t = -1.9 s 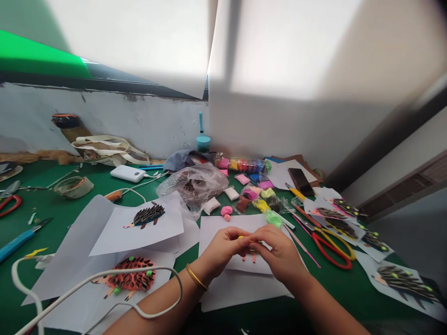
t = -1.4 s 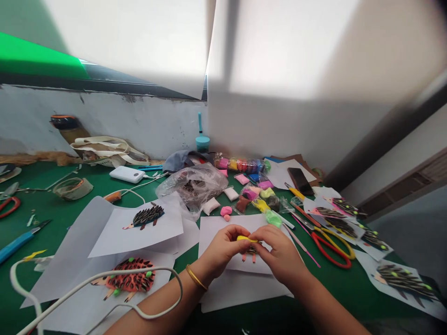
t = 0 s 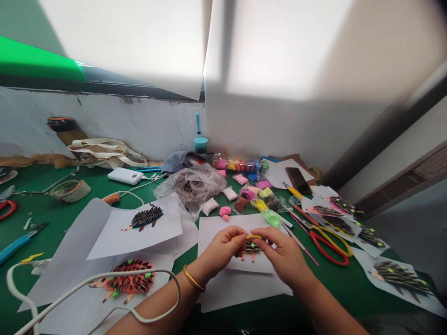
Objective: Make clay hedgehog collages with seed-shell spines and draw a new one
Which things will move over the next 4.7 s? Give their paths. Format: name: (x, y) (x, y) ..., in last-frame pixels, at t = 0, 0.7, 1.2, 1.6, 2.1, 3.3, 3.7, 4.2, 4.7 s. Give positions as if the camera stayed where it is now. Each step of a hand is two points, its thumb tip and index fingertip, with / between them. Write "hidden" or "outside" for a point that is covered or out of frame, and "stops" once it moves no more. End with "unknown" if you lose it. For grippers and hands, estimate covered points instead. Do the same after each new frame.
yellow clay lump: (251, 237) (236, 233) (230, 229) (227, 224) (222, 219) (228, 227) (224, 227) (223, 226) (214, 227)
tiny yellow clay ball: hidden (239, 255) (231, 252) (225, 250) (217, 248) hidden (220, 248) (243, 247) (250, 244)
left hand: (249, 236)/(248, 240) (237, 223)/(238, 225) (211, 212)/(230, 216) (211, 208)/(234, 213) (207, 209)/(227, 209) (211, 212)/(230, 215) (209, 214)/(226, 215) (210, 215)/(227, 216) (207, 216)/(217, 218)
right hand: (256, 239)/(250, 235) (243, 256)/(238, 256) (221, 317)/(216, 251) (225, 316)/(220, 244) (225, 322)/(217, 250) (226, 311)/(220, 245) (222, 287)/(218, 245) (245, 250)/(241, 248) (254, 245)/(251, 244)

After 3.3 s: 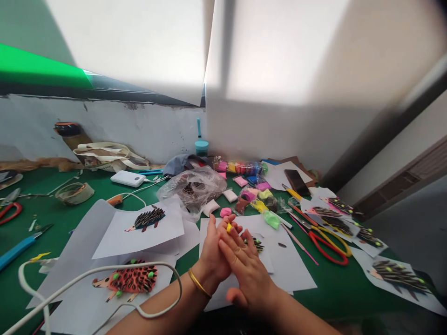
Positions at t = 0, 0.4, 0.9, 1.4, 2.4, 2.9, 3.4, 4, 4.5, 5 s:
yellow clay lump: (229, 227) (225, 227) (224, 226) (215, 228) stops
tiny yellow clay ball: hidden (221, 247) (244, 246) (251, 244) (246, 245) stops
left hand: (212, 212)/(231, 215) (210, 215)/(226, 215) (211, 215)/(227, 217) (208, 217)/(218, 219) stops
right hand: (228, 306)/(221, 244) (224, 284)/(219, 244) (246, 249)/(241, 247) (254, 245)/(252, 244) (251, 246)/(247, 245) stops

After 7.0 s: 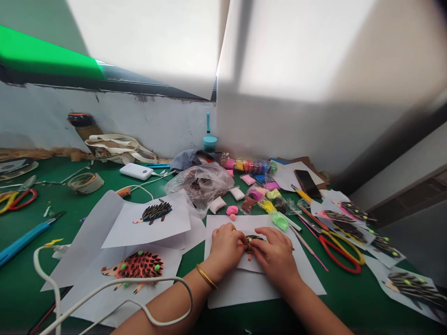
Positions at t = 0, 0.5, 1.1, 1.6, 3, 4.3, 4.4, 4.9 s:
left hand: (245, 244)/(247, 245) (241, 243)/(246, 243) (242, 243)/(247, 245) (245, 239)/(247, 240) (246, 220)/(259, 213) (216, 208)/(231, 210) (218, 209)/(231, 211) (233, 215)/(237, 216)
right hand: (255, 246)/(250, 245) (257, 246)/(251, 244) (256, 245)/(250, 244) (259, 244)/(254, 242) (234, 291)/(225, 235) (266, 210)/(265, 205) (266, 208)/(269, 198) (271, 202)/(270, 194)

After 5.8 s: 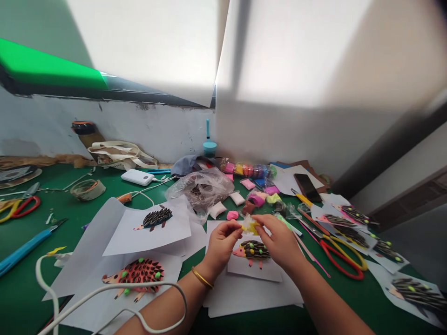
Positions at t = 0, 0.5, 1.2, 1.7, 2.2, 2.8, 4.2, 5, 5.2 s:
plastic packet of yellow clay: (250, 227) (247, 228) (247, 229) (249, 231) (250, 232) (247, 236) (267, 219) stops
left hand: (244, 230)/(241, 227) (240, 228)/(240, 222) (241, 228)/(241, 224) (241, 229)/(244, 228) (243, 230)/(245, 235) (246, 234)/(241, 240) (239, 227)/(239, 225) (231, 218)/(232, 219) (231, 218)/(231, 219)
right hand: (259, 226)/(252, 219) (257, 228)/(250, 220) (256, 227)/(249, 221) (257, 230)/(249, 225) (260, 228)/(251, 225) (253, 232)/(246, 227) (262, 222)/(258, 213) (277, 237)/(272, 236) (273, 240)/(268, 239)

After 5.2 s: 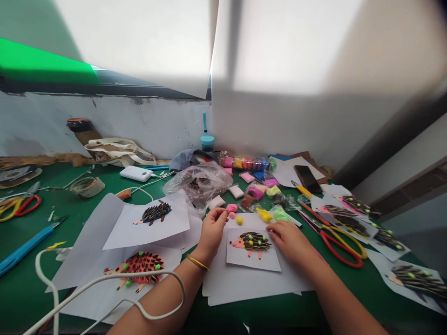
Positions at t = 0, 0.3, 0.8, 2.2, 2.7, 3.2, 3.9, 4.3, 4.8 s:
hedgehog collage card with dark spines and green and yellow dots: (252, 248) (252, 248) (251, 248) (392, 250) stops
left hand: (228, 211)/(228, 212) (227, 211)/(227, 211) (221, 211)/(219, 210) (252, 265)/(257, 259) (253, 266)/(258, 259) (254, 280)/(264, 262) (252, 282)/(264, 267) (252, 284)/(264, 270) (259, 266)/(261, 258)
right hand: (271, 231)/(266, 231) (270, 232)/(267, 235) (270, 233)/(263, 232) (425, 260)/(423, 258) (428, 252)/(423, 258) unknown

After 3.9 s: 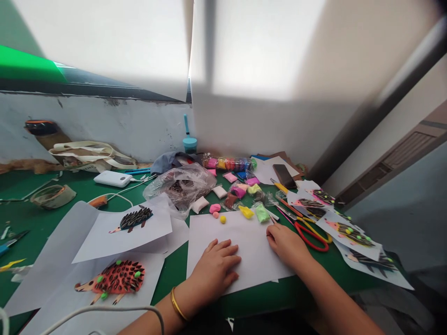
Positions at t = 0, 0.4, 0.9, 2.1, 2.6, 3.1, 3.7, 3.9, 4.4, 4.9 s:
plastic packet of yellow clay: (246, 212) (246, 212) (244, 209) (231, 218) (231, 226) (235, 220) (237, 226) (236, 224) (230, 220) (232, 225)
left hand: (234, 279)/(246, 263) (234, 280)/(245, 266) (239, 262)/(241, 254) (220, 215)/(221, 217) (231, 227)/(233, 228) (223, 218)/(224, 220) (230, 222)/(229, 228) (226, 220)/(226, 224) (217, 215)/(218, 217) (225, 219)/(226, 223)
right hand: (271, 235)/(270, 238) (281, 223)/(279, 225) (245, 214)/(249, 212) (239, 220)/(233, 215) (227, 232)/(223, 226) (237, 221)/(231, 212) (232, 227)/(234, 229) (233, 229)/(232, 221) (235, 224)/(228, 216) (236, 228)/(227, 226)

